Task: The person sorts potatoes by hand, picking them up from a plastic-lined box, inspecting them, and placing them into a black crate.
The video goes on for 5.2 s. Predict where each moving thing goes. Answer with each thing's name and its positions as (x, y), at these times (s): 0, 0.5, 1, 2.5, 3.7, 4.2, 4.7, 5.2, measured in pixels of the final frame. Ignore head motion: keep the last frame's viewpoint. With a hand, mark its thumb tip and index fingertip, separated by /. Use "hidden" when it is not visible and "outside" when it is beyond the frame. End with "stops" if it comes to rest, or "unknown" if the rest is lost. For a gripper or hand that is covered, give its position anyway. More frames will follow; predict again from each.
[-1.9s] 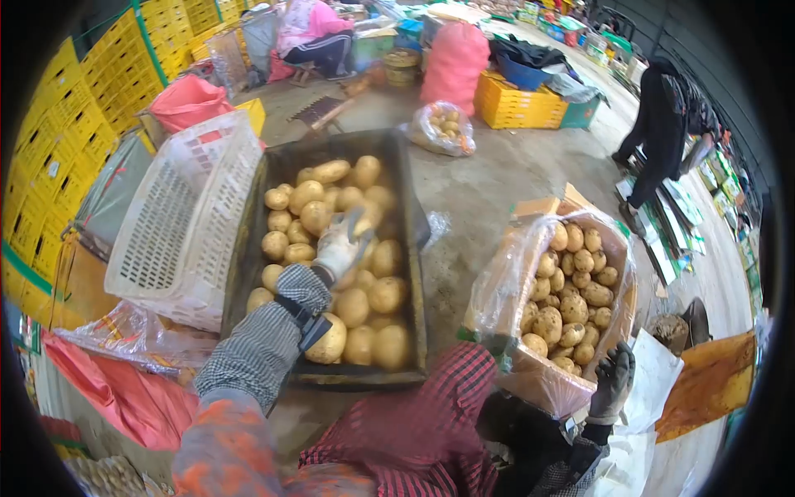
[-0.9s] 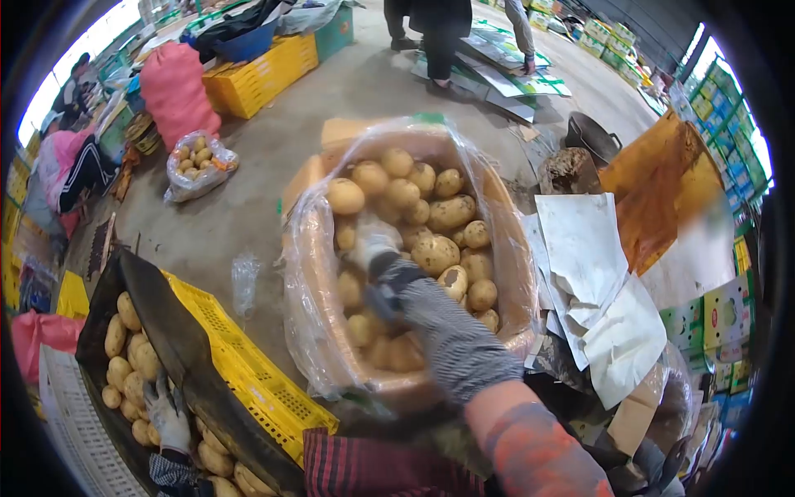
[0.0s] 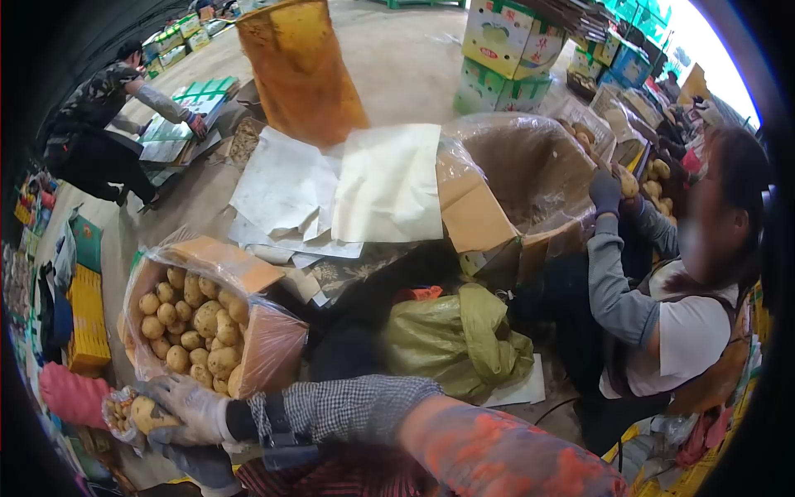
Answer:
large oval yellow potato: (152, 415) (189, 393) (183, 407) (180, 407) (190, 399) (187, 398) (188, 399) (185, 405)
left hand: (179, 439)/(158, 422) (189, 412)/(176, 390) (165, 422)/(176, 387) (187, 404)/(182, 384) (219, 409)/(167, 392) (210, 411)/(167, 392) (214, 407)/(161, 397) (161, 426)/(174, 386)
right hand: (164, 433)/(144, 380) (183, 361)/(181, 359) (172, 392)/(165, 375) (179, 427)/(144, 383) (184, 382)/(174, 368) (183, 373)/(174, 366) (184, 377)/(171, 363) (183, 391)/(172, 363)

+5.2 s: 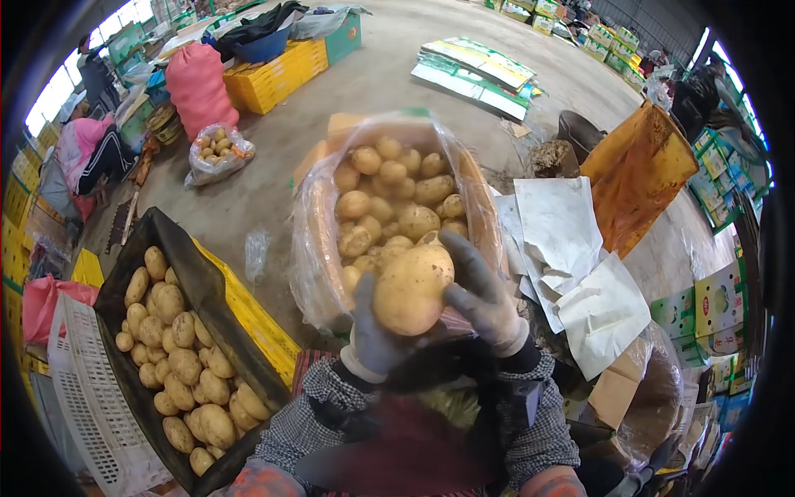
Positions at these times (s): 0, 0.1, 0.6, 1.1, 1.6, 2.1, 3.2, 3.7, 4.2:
large oval yellow potato: (412, 290) (413, 292) (416, 286) (365, 352) (115, 307) (118, 313) stops
large round yellow potato: hidden hidden hidden hidden hidden hidden (347, 208) (381, 305) (415, 308)
left hand: (360, 269)/(424, 264) (367, 273)/(427, 274) (407, 298)/(412, 265) (343, 357)/(361, 300) (122, 307)/(104, 294) (129, 336)/(118, 328) (269, 336)/(263, 308) (379, 344)/(355, 272) (434, 339)/(375, 270)
right hand: (444, 288)/(443, 247) (440, 287)/(436, 251) (456, 253)/(448, 236) (430, 264)/(425, 247) (495, 239)/(489, 223) (455, 241)/(452, 230) (351, 210)/(352, 194) (417, 312)/(400, 261) (415, 348)/(431, 259)

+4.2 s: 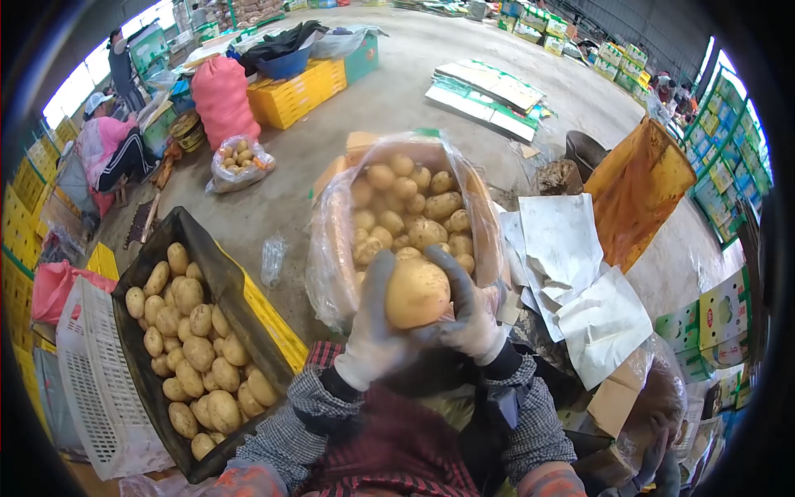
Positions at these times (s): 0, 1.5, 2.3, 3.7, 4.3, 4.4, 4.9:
large round yellow potato: (416, 293) (361, 325) (139, 362) (137, 332) (143, 337) stops
left hand: (432, 324)/(383, 257) (373, 363)/(332, 296) (148, 355)/(130, 348) (147, 336)/(124, 325) (167, 369)/(148, 351) (162, 359)/(144, 339) (163, 331)/(156, 332)
right hand: (415, 329)/(431, 253) (371, 356)/(370, 277) (385, 284)/(380, 275) (408, 281)/(404, 270) (413, 285)/(407, 271) (420, 282)/(414, 268) (453, 263)/(446, 252)

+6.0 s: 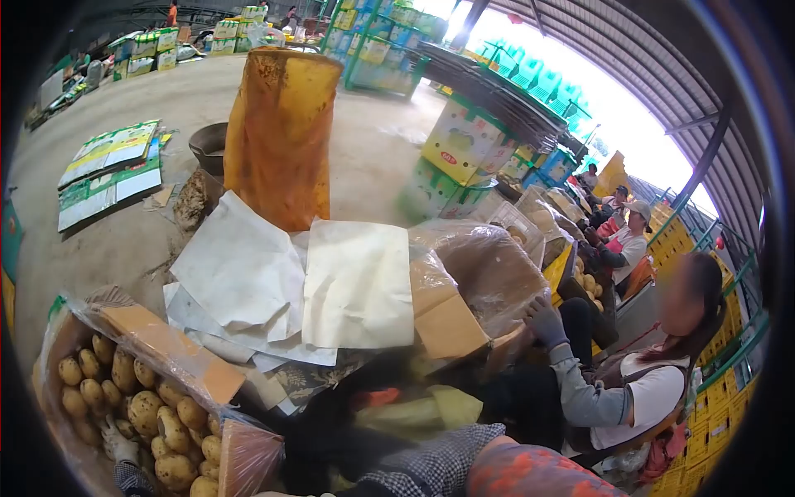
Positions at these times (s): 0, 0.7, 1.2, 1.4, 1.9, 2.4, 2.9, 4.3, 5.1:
speckled oval potato: hidden (123, 441) outside outside outside outside outside outside outside
left hand: (135, 443)/(102, 414) (139, 438)/(121, 424) outside outside unknown
right hand: outside outside outside outside outside outside outside outside outside/(180, 493)

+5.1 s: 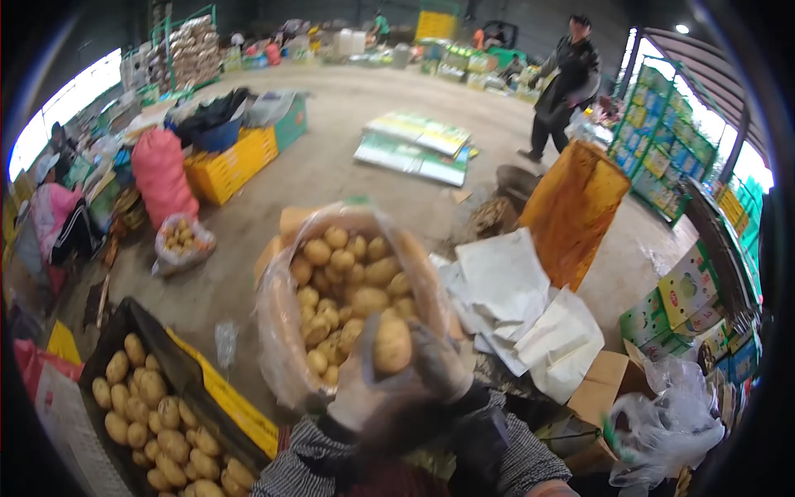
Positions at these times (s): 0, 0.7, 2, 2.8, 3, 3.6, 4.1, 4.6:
round yellow potato: hidden hidden hidden hidden hidden hidden (341, 258) (334, 306)
right hand: (411, 361)/(403, 337) (398, 358)/(390, 335) (417, 327)/(414, 324) (397, 348)/(393, 340) (401, 351)/(391, 342) (409, 324)/(408, 312) (336, 272)/(337, 249) (331, 312)/(335, 296)

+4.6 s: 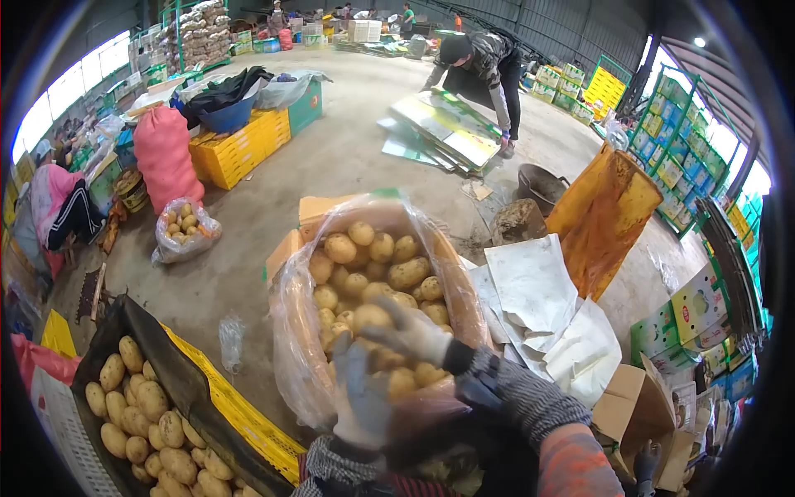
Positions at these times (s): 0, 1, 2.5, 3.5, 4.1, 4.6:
round yellow potato: (373, 321) (420, 367) (434, 370) (437, 374) (436, 374) (430, 375)
left hand: (360, 352)/(364, 334) (419, 375)/(415, 340) (430, 375)/(423, 348) (412, 368)/(436, 353) (412, 367)/(434, 356) (436, 382)/(445, 355)
right hand: (370, 329)/(372, 307) (430, 391)/(424, 356) (437, 375)/(430, 351) (424, 398)/(429, 373) (425, 391)/(432, 378) (440, 384)/(429, 345)

